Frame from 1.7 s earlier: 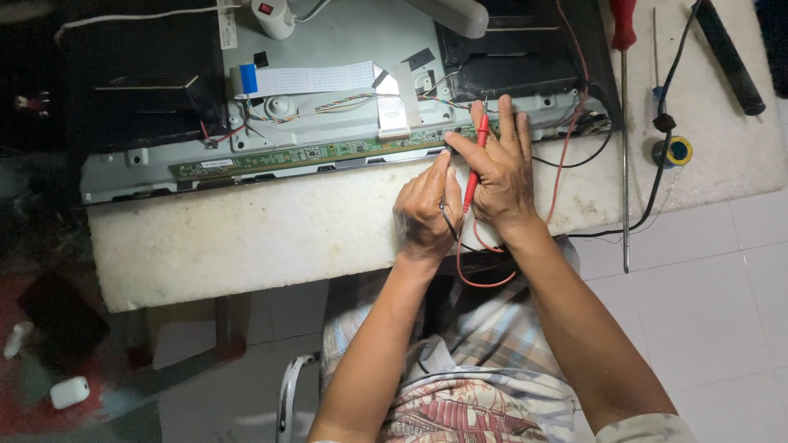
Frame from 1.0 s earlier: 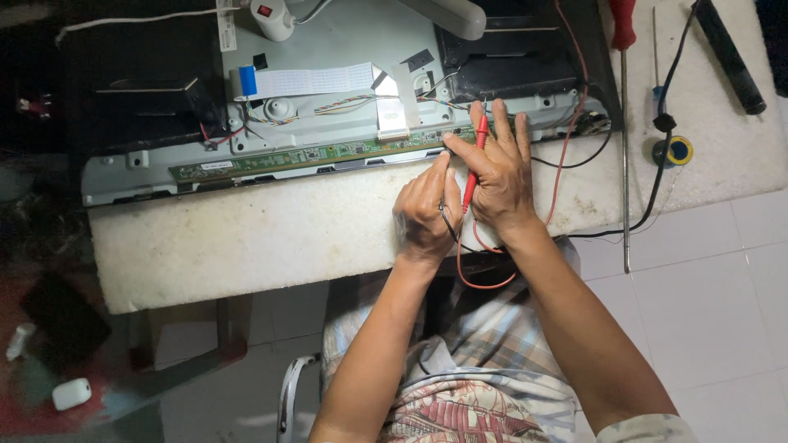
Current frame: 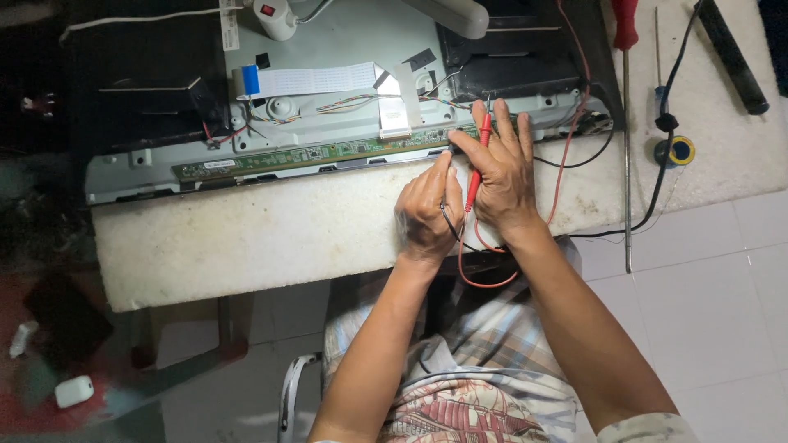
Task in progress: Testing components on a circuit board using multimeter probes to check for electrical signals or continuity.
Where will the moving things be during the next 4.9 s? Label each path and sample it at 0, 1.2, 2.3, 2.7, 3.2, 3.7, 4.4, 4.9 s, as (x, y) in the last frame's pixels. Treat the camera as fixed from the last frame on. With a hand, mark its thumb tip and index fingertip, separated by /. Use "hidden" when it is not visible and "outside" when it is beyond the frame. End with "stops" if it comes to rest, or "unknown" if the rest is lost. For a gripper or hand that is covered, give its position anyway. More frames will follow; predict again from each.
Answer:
red multimeter probe: (479, 160) (517, 163) (509, 166) stops
black multimeter probe: (445, 192) (424, 169) stops
left hand: (450, 170)/(451, 152) (439, 164)/(437, 155) (438, 157)/(436, 148) stops
right hand: (451, 166)/(452, 137) (482, 145)/(491, 144) (474, 151)/(483, 150) stops

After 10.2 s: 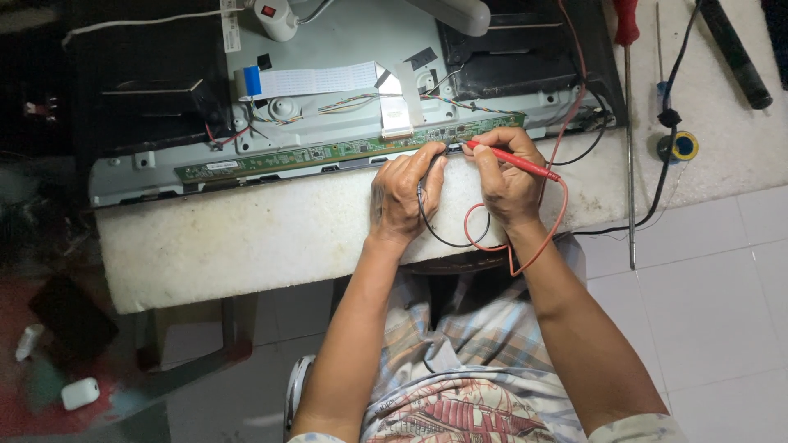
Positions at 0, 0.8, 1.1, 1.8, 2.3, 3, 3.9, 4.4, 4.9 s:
black multimeter probe: (430, 165) (408, 169) (408, 169) (413, 168) (415, 167) (418, 166) stops
left hand: (443, 160)/(444, 146) (422, 160)/(421, 155) (422, 159)/(421, 155) (428, 157)/(423, 153) (433, 156)/(429, 152) stops
right hand: (479, 144)/(482, 143) (468, 161)/(472, 162) (468, 159)/(474, 158) (476, 143)/(482, 142) (471, 146)/(479, 145) (471, 143)/(477, 142) (468, 144)/(470, 139) stops

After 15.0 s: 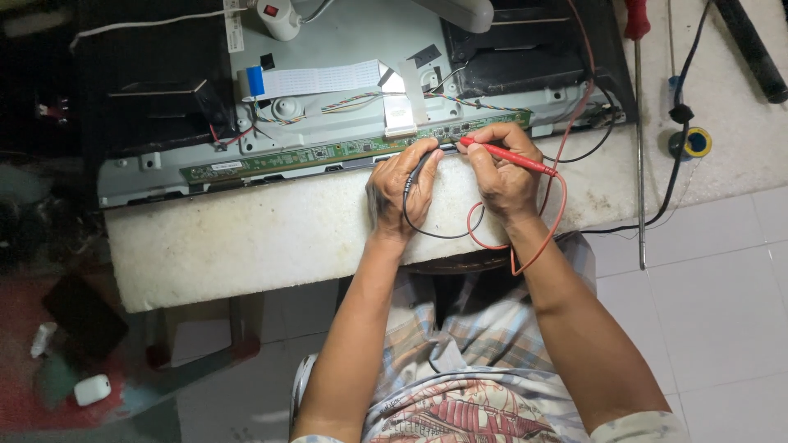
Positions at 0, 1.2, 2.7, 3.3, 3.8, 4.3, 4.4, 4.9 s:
black multimeter probe: (421, 164) (422, 162) (421, 131) (418, 143) stops
left hand: (440, 151)/(438, 144) (440, 151)/(437, 142) (445, 126)/(445, 114) (445, 134)/(439, 130) stops

